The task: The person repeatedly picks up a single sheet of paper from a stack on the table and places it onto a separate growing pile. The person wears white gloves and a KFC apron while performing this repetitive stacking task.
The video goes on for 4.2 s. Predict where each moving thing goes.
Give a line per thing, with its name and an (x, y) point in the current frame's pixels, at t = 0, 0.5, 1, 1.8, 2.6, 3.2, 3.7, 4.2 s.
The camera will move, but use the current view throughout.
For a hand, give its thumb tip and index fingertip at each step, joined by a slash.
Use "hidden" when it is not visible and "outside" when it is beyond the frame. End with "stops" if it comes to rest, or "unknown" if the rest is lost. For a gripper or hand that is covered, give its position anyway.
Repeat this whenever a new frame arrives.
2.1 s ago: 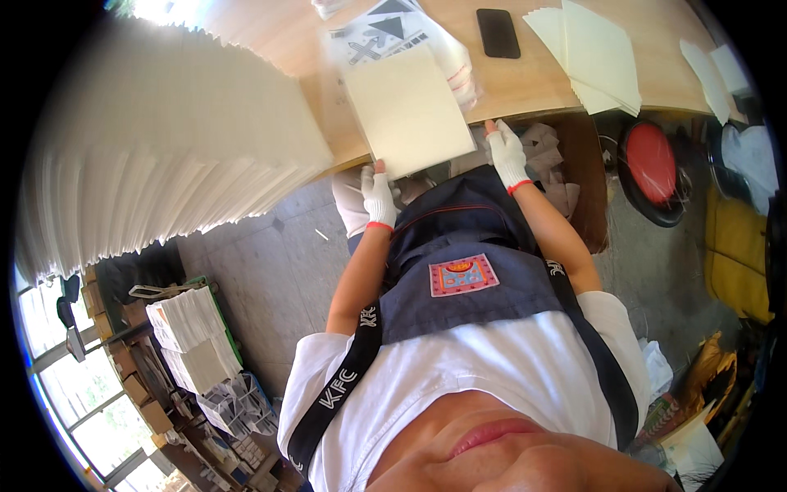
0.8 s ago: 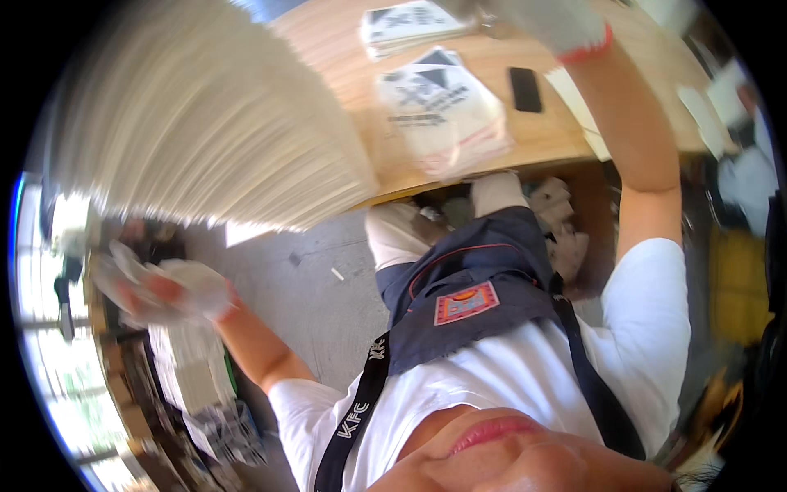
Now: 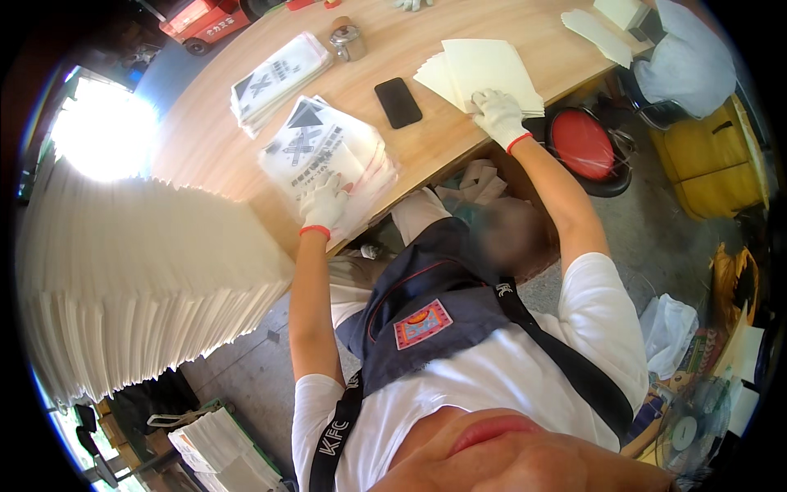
cream paper sheet: (492, 76) (492, 88) (487, 83) (409, 186) (390, 209) (345, 177) (349, 185) (345, 196)
printed clear plastic sleeve: (322, 160) (320, 164) (317, 163) (316, 161) (342, 188) (333, 180) (342, 190) (340, 199)
left hand: (342, 193)/(337, 177) (328, 193)/(329, 185) (344, 189)/(350, 179) (328, 206)/(334, 190) (400, 219)/(399, 205) (362, 249)/(369, 249) (356, 260)/(351, 258) (350, 257)/(347, 263)
right hand: (472, 112)/(477, 102) (508, 142)/(508, 137) (525, 113)/(522, 104) (469, 193)/(461, 185) (442, 229)/(432, 225) (374, 248)/(373, 240) (517, 195)/(518, 193) (410, 202)/(413, 198)

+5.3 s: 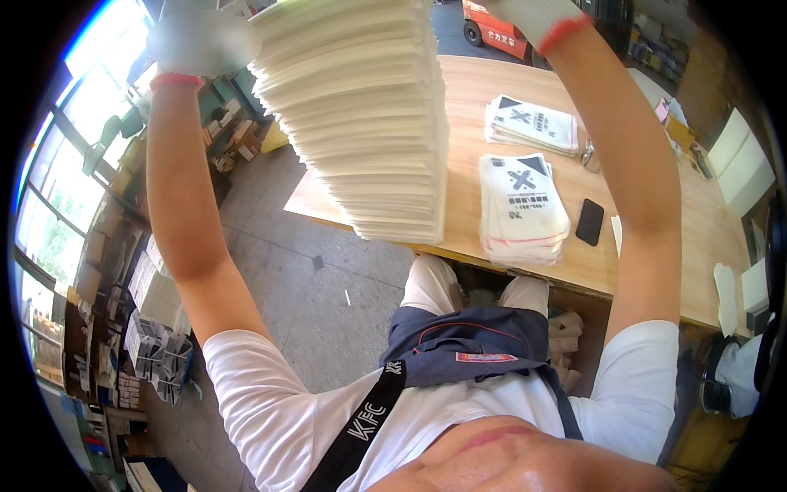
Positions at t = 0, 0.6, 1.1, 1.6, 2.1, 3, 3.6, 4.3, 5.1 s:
cream paper sheet: (654, 268) (654, 268) (652, 270) (656, 261) (550, 277) (533, 277) (530, 228) (523, 236) (519, 238)
printed clear plastic sleeve: (524, 203) (524, 203) (524, 203) (526, 203) (526, 203) (525, 232) (529, 226) (522, 236) (518, 239)
left hand: outside (310, 233)/(308, 217) (501, 263)/(507, 253) (512, 232)/(516, 222) (502, 222)/(509, 220) (526, 288)/(533, 281) (491, 278)/(492, 283) (473, 281)/(478, 274) (493, 260)/(490, 255)
right hand: outside (607, 242)/(598, 238) (660, 309)/(654, 312) (661, 295)/(660, 291) (587, 308)/(583, 300) (553, 321)/(549, 313) (514, 285)/(513, 280) (581, 344)/(584, 340) (549, 285)/(542, 288)

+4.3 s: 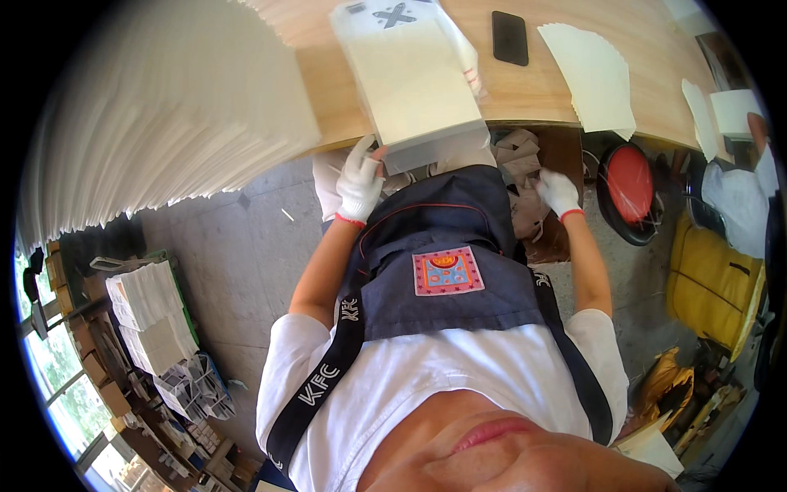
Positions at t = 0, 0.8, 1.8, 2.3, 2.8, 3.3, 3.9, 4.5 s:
cream paper sheet: (593, 80) (593, 80) (593, 80) (593, 80) (584, 101) (514, 125) (472, 110) (455, 129)
printed clear plastic sleeve: hidden hidden (419, 45) (419, 45) (419, 45) (405, 41) (407, 37) (417, 71)
left hand: (380, 160)/(381, 151) (383, 139)/(377, 134) unknown
right hand: (541, 177)/(543, 171) (475, 127)/(467, 133) unknown

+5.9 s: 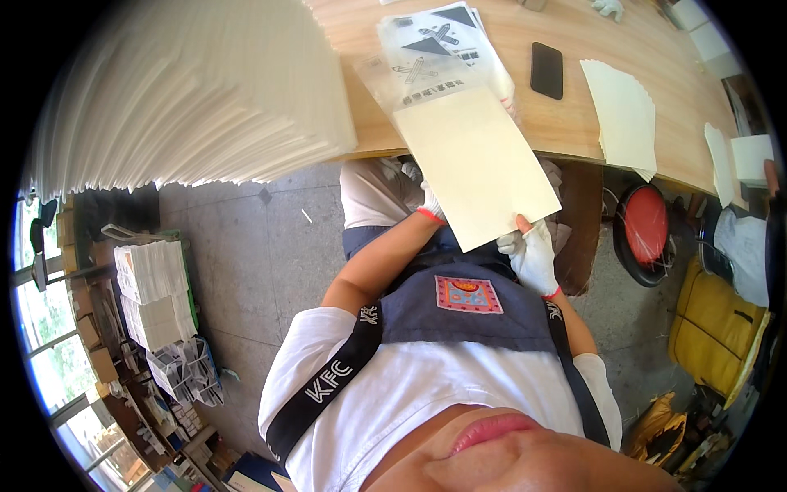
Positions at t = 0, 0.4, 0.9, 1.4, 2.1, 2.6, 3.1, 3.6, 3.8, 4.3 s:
cream paper sheet: (476, 164) (459, 107) (454, 96) (451, 105) (444, 122) outside hidden hidden hidden hidden
printed clear plastic sleeve: (437, 108) (459, 107) (454, 96) (451, 105) (444, 122) outside hidden hidden hidden hidden
cream paper sheet: (625, 117) (625, 117) (625, 117) (625, 117) (625, 117) (625, 117) (625, 117) (625, 117) (625, 117) (604, 135)
left hand: (446, 153)/(458, 146) (468, 182)/(473, 176) (421, 173)/(428, 175) (408, 181)/(408, 176) (399, 168)/(397, 170) (346, 150)/(302, 138) unknown
right hand: (522, 219)/(515, 209) (496, 170)/(490, 158) (439, 179)/(441, 170) (571, 220)/(574, 217) (508, 155)/(505, 166) (528, 66)/(504, 57) unknown

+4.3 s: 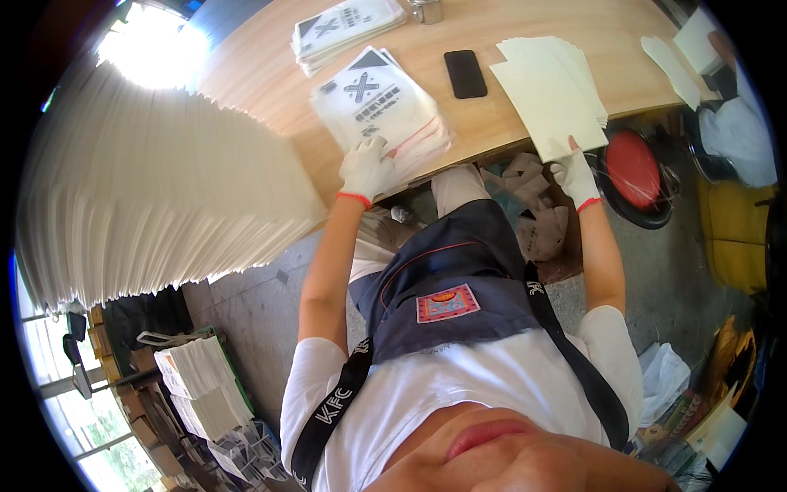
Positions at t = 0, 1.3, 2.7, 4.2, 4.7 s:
cream paper sheet: (548, 106) (461, 186) (451, 168) (439, 151) (424, 163)
printed clear plastic sleeve: (378, 113) (377, 107) (359, 120) (364, 120) (402, 135)
left hand: (390, 154)/(383, 142) (359, 149)/(367, 136) (357, 170)/(356, 154) (367, 163)/(356, 144) (447, 201)/(447, 191)
right hand: (570, 139)/(563, 145) (520, 178)/(508, 175) (508, 164)/(500, 167) (494, 169)/(486, 162) (469, 197)/(462, 192)

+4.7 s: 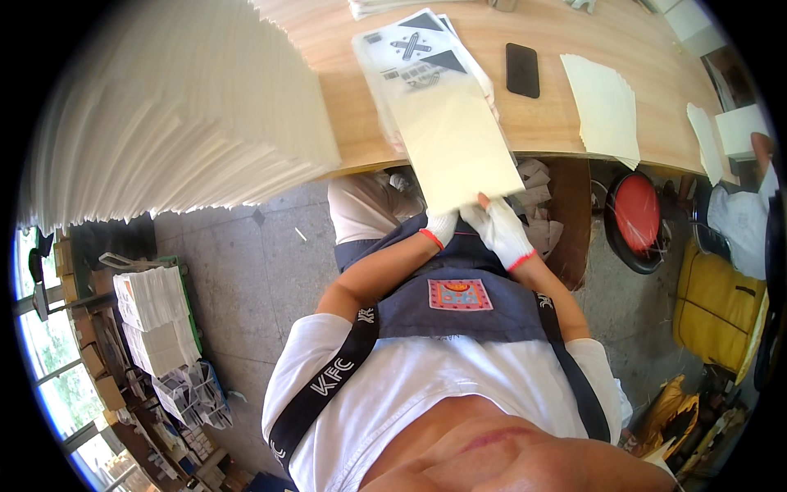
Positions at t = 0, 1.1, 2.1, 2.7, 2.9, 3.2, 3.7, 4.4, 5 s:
cream paper sheet: (455, 144) (433, 116) (429, 103) hidden hidden hidden hidden hidden hidden
cream paper sheet: (604, 108) (604, 108) (604, 108) hidden hidden hidden (603, 112) (541, 140) (489, 139)
left hand: (461, 187)/(463, 177) (396, 186)/(397, 182) (404, 174)/(393, 161) unknown
right hand: (488, 190)/(481, 183) (560, 218)/(562, 215) (487, 148)/(476, 147) unknown

